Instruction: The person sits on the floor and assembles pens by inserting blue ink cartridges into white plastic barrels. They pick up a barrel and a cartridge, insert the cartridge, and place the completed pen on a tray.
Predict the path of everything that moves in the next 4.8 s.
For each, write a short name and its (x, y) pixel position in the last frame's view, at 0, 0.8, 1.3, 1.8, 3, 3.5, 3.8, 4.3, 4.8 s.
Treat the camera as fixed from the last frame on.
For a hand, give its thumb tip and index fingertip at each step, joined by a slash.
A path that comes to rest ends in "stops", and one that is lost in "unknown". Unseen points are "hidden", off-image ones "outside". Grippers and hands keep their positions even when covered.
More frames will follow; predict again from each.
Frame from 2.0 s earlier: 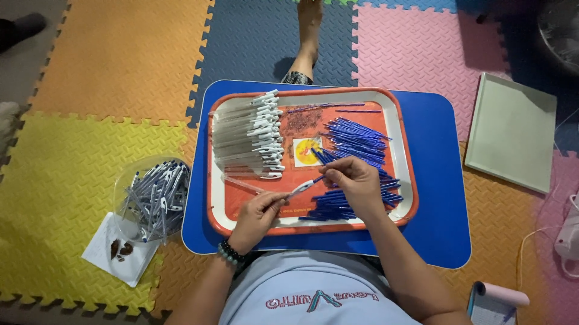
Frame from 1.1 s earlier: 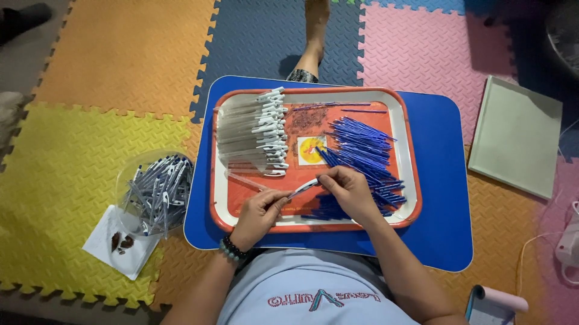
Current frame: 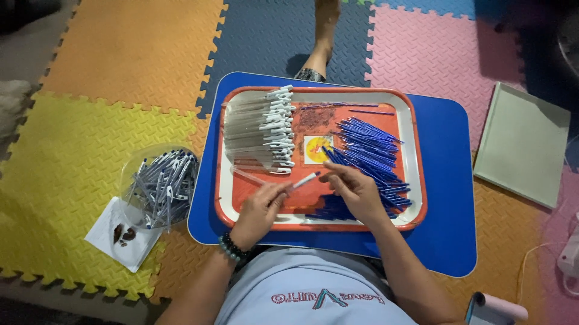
clear pen barrel with white clip: (256, 180) (256, 180) (256, 180) (261, 187) (291, 186) (282, 185) (286, 186) stops
left hand: (285, 195)/(293, 184) (168, 204)/(156, 212) (158, 192)/(143, 182) (261, 186)/(262, 181) (285, 192)/(291, 187) (277, 190)/(282, 185) (280, 194)/(284, 186) (280, 190)/(286, 185) (283, 195)/(287, 187)
right hand: (328, 177)/(322, 166) (335, 177)/(331, 173) (315, 156)/(312, 156) (307, 153)/(309, 151) (313, 178)/(310, 176) (375, 167)/(376, 166) (377, 165)/(379, 161) (364, 176)/(362, 176) (362, 160)/(359, 155)

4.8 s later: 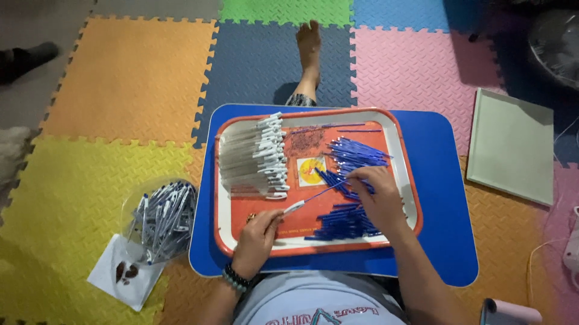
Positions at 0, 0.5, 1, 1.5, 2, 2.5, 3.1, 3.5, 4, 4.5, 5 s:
clear pen barrel with white clip: (284, 212) (281, 212) (282, 210) (283, 212) (288, 217) (287, 218) (288, 220) (287, 220) (286, 220) (163, 190) hidden
dark blue pen plunger: hidden hidden (322, 177) (318, 198) (319, 205) (316, 205) (314, 209) (311, 210) (309, 209) (172, 169) hidden
left hand: (279, 220)/(282, 212) (275, 219)/(280, 214) (277, 218)/(282, 212) (278, 218)/(284, 212) (282, 222)/(289, 217) (283, 224)/(288, 220) (283, 226)/(289, 220) (283, 226)/(288, 221) (281, 223)/(287, 219) (159, 199)/(155, 194) (260, 203)/(261, 196)
right hand: (352, 180)/(349, 175) (317, 175)/(318, 168) (320, 177)/(325, 178) (315, 198)/(314, 196) (314, 205)/(313, 200) (324, 201)/(325, 196) (317, 204)/(315, 207) (311, 206)/(310, 209) (310, 207)/(309, 208) (301, 177)/(298, 170) (307, 197)/(306, 192)

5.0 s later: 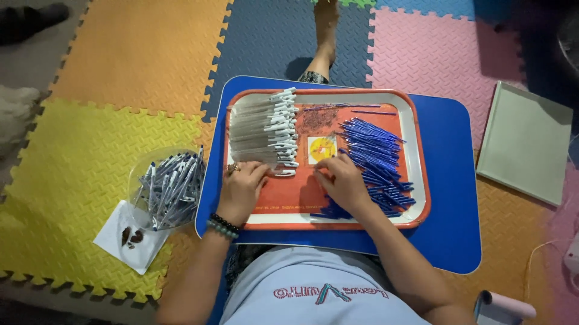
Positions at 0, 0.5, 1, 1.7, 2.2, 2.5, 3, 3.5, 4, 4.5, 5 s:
clear pen barrel with white clip: (270, 172) (292, 189) (291, 187) (297, 190) (302, 192) (303, 191) (299, 191) (304, 191) (305, 193) (308, 196) (299, 191)
left hand: (268, 177)/(269, 170) (287, 193)/(293, 187) (285, 190)/(292, 185) (156, 93)/(172, 89) (297, 198)/(304, 190) (297, 197)/(304, 188) (293, 196)/(300, 187) (299, 197)/(306, 186) (302, 199)/(308, 187) (303, 201)/(311, 193) (294, 196)/(303, 186)
right hand: (316, 174)/(316, 168) (321, 185)/(318, 180) (322, 187)/(319, 181) (321, 187)/(319, 182) (330, 173)/(332, 164) (327, 177)/(327, 170) (342, 179)/(337, 173) (378, 177)/(381, 174) (363, 184)/(360, 183) (364, 179)/(366, 173) (336, 164)/(339, 159)

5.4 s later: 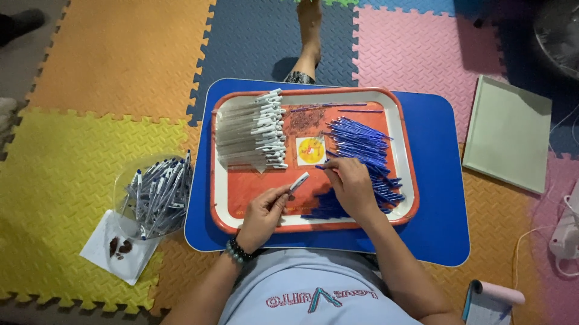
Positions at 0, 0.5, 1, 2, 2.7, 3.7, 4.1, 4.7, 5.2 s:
clear pen barrel with white clip: (290, 190) (294, 192) (295, 195) (276, 187) hidden hidden hidden hidden hidden
clear pen barrel with white clip: hidden hidden hidden hidden (256, 166) (292, 190) stops
dark blue pen plunger: (326, 166) (322, 177) (319, 178) hidden hidden hidden hidden hidden hidden
left hand: (285, 197)/(291, 186) (289, 198)/(296, 191) (291, 199)/(297, 191) (274, 194)/(278, 184) (246, 174)/(250, 167) (288, 196)/(292, 190) (286, 196)/(291, 190) (288, 196)/(291, 189) (291, 198)/(293, 191)
right hand: (325, 171)/(324, 170) (327, 175)/(326, 167) (323, 173)/(320, 171) (316, 164)/(313, 162) (300, 169)/(300, 165) (310, 173)/(312, 169) (323, 177)/(318, 171) (349, 178)/(350, 173) (351, 176)/(353, 171)

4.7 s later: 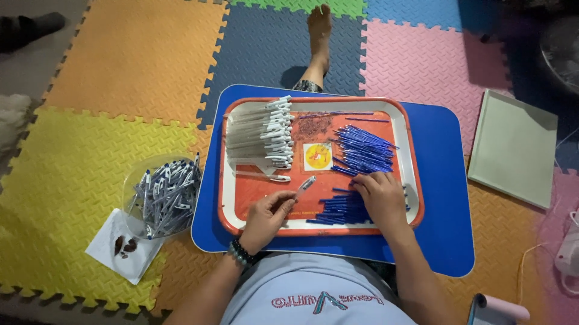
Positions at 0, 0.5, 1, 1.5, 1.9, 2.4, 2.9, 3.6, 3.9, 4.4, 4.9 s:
right hand: (354, 185)/(355, 180) (356, 183)/(358, 178) (375, 173)/(377, 167) (377, 173)/(380, 171) (372, 171)/(375, 165) (372, 167)/(373, 165) (380, 167)/(383, 165) (358, 153)/(367, 150) (365, 153)/(372, 151) (337, 163)/(337, 161) (331, 174)/(331, 164)

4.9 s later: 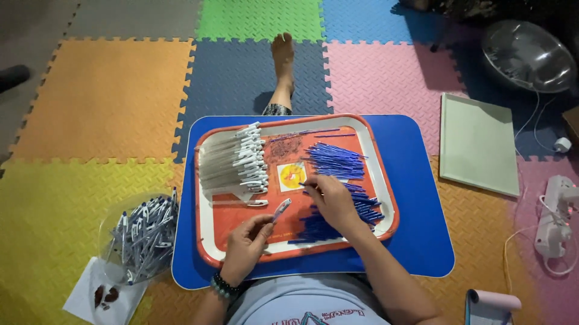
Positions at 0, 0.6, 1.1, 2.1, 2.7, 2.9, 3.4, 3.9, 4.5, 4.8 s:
clear pen barrel with white clip: (274, 217) (275, 220) (280, 222) (276, 225) (278, 225) (278, 225) (277, 224) (235, 207) hidden hidden
dark blue pen plunger: (308, 184) (301, 200) (308, 205) (302, 206) (301, 209) (302, 210) (300, 208) hidden hidden hidden
left hand: (271, 228)/(274, 217) (272, 229)/(276, 218) (277, 232)/(280, 222) (274, 234)/(276, 223) (274, 228)/(275, 222) (275, 229)/(275, 223) (277, 232)/(276, 223) (238, 217)/(238, 205) (187, 203)/(183, 197) (243, 208)/(244, 201)
right hand: (306, 191)/(306, 182) (304, 207)/(297, 198) (305, 208)/(311, 197) (308, 203)/(302, 200) (300, 208)/(297, 208) (300, 208)/(297, 207) (299, 206)/(299, 211) (301, 187)/(302, 183) (305, 173)/(309, 167) (294, 173)/(295, 169)

